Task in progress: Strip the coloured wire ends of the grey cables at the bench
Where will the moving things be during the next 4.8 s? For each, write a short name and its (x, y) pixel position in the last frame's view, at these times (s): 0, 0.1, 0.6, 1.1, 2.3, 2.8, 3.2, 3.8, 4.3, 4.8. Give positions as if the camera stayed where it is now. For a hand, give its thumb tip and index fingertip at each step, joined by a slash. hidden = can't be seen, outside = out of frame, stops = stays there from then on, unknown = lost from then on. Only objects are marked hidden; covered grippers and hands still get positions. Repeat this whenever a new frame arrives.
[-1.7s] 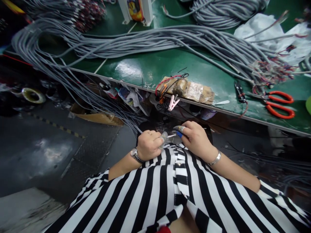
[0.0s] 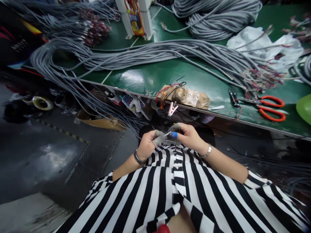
grey multicore cable: (163, 137) (164, 136) (158, 129) (161, 129) (163, 131) (163, 131) (164, 131) (164, 131) (167, 134) (169, 136)
left hand: (165, 137)/(164, 139) (166, 137)/(165, 139) (159, 128)/(157, 132) (164, 128)/(159, 133) (164, 132)/(164, 132) (166, 132)/(165, 132) (166, 132)/(165, 133) (167, 133)/(165, 133) (169, 135)/(168, 135) (171, 138)/(170, 136)
right hand: (171, 135)/(170, 134) (169, 134)/(172, 134) (176, 128)/(175, 127) (175, 129)/(171, 129) (178, 130)/(180, 130) (178, 130)/(181, 131) (178, 130)/(182, 131) (177, 131)/(181, 132) (178, 124)/(177, 126) (174, 130)/(177, 134)

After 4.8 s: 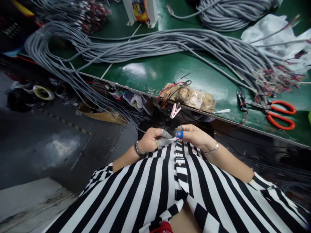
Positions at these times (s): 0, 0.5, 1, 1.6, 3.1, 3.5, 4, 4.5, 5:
grey multicore cable: (170, 140) (169, 134) (171, 136) (166, 130) (163, 127) (168, 129) (168, 129) (171, 134) (172, 132)
small black wire cutters: (241, 100) (241, 100) (241, 100) (241, 100) (229, 103) (177, 131) (178, 132) (182, 125) (182, 124)
left hand: (172, 143)/(171, 140) (172, 137)/(170, 134) (171, 140)/(174, 136) (167, 132)/(166, 130) (165, 129)/(164, 130) (172, 132)/(169, 131) (171, 133)/(167, 132) (180, 137)/(171, 132) (175, 134)/(172, 134)
right hand: (175, 135)/(179, 137) (176, 127)/(179, 131) (182, 125)/(183, 128) (183, 128)/(182, 127) (225, 110)/(223, 104) (179, 136)/(180, 135) (182, 136)/(183, 138) (175, 131)/(179, 127) (176, 128)/(176, 129)

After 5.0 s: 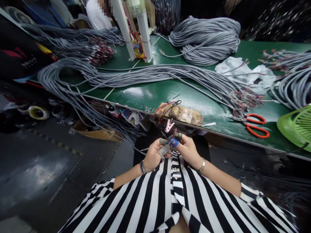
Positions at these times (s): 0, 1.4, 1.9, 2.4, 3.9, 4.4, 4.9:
grey multicore cable: (168, 144) (162, 141) (164, 143) (163, 141) (161, 143) stops
small black wire cutters: (176, 137) (180, 138) (180, 139) (185, 135) (167, 142) (169, 144) (170, 146)
left hand: (170, 146)/(168, 146) (163, 142)/(160, 143) (166, 145)/(163, 145) (165, 143)/(161, 143) (162, 143)/(161, 146) stops
right hand: (171, 141)/(171, 142) (182, 136)/(182, 142) (178, 136)/(180, 138) (181, 138)/(182, 138) (173, 144)/(178, 146) (173, 145)/(178, 148) (174, 149)/(174, 147)

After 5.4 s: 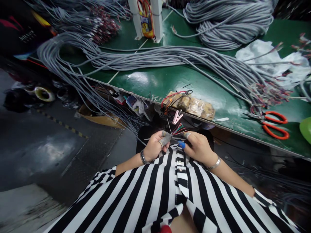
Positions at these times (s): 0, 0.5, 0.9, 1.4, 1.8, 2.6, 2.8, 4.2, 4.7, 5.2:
grey multicore cable: (170, 137) (170, 139) (169, 139) (170, 139) (165, 134) (137, 121) (134, 111) hidden hidden hidden
grey multicore cable: hidden hidden hidden hidden hidden hidden hidden (133, 56) (135, 86) (181, 148)
small black wire cutters: (178, 139) (177, 140) (176, 140) (177, 139) (187, 126) (227, 113) (223, 113) (226, 109) (227, 108) (249, 111)
left hand: (171, 136)/(169, 140) (173, 140)/(170, 141) (173, 141)/(170, 141) (175, 143)/(166, 142) (171, 137)/(165, 137) (146, 120)/(144, 115) (141, 113)/(141, 109) (141, 51)/(135, 50) (139, 90)/(136, 89) (180, 153)/(182, 149)
right hand: (181, 142)/(183, 141) (178, 143)/(178, 144) (177, 142)/(179, 145) (176, 141)/(180, 146) (190, 133)/(189, 135) (220, 115)/(222, 111) (215, 116)/(218, 115) (222, 112)/(221, 109) (221, 113)/(221, 113) unknown

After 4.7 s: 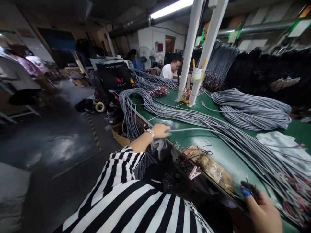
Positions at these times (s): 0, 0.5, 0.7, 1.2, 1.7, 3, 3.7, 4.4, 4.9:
grey multicore cable: (168, 131) (196, 209) (182, 206) (202, 201) (190, 192) (189, 202) (191, 226) (201, 205) (202, 210)
small black wire cutters: (250, 188) (279, 205) (297, 216) (215, 195) (264, 196) (262, 200) stops
thin metal pick: hidden hidden hidden hidden hidden (204, 204) (207, 194) (225, 215) (227, 226)
left hand: (170, 135)/(167, 133) (195, 214)/(196, 212) (180, 212)/(176, 213) (206, 206)/(199, 205) (192, 196)/(191, 193) (188, 203)/(191, 202) (194, 223)/(191, 223) (200, 207)/(199, 206) (192, 206)/(194, 209)

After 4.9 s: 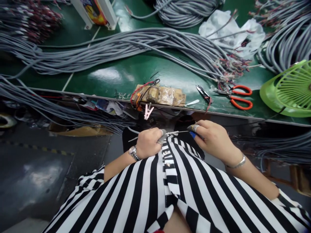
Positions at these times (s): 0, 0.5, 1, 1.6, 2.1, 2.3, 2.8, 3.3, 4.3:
thin metal pick: (184, 131) (178, 132) (179, 132) (176, 133) (174, 136) (173, 132) (175, 132) (180, 130) hidden
left hand: (157, 139)/(160, 139) (157, 141)/(159, 141) (157, 141)/(159, 142) (158, 143)/(160, 144) (157, 140)/(159, 141) (160, 142)/(160, 143) (163, 141)/(160, 144) (165, 135)/(164, 134) (164, 139)/(167, 138)
right hand: (193, 133)/(190, 131) (187, 133)/(187, 136) (185, 133)/(185, 136) (182, 133)/(181, 134) (183, 137)/(180, 138) (179, 131)/(179, 133) (180, 131)/(180, 133) (189, 131)/(188, 130) (177, 132)/(178, 134)

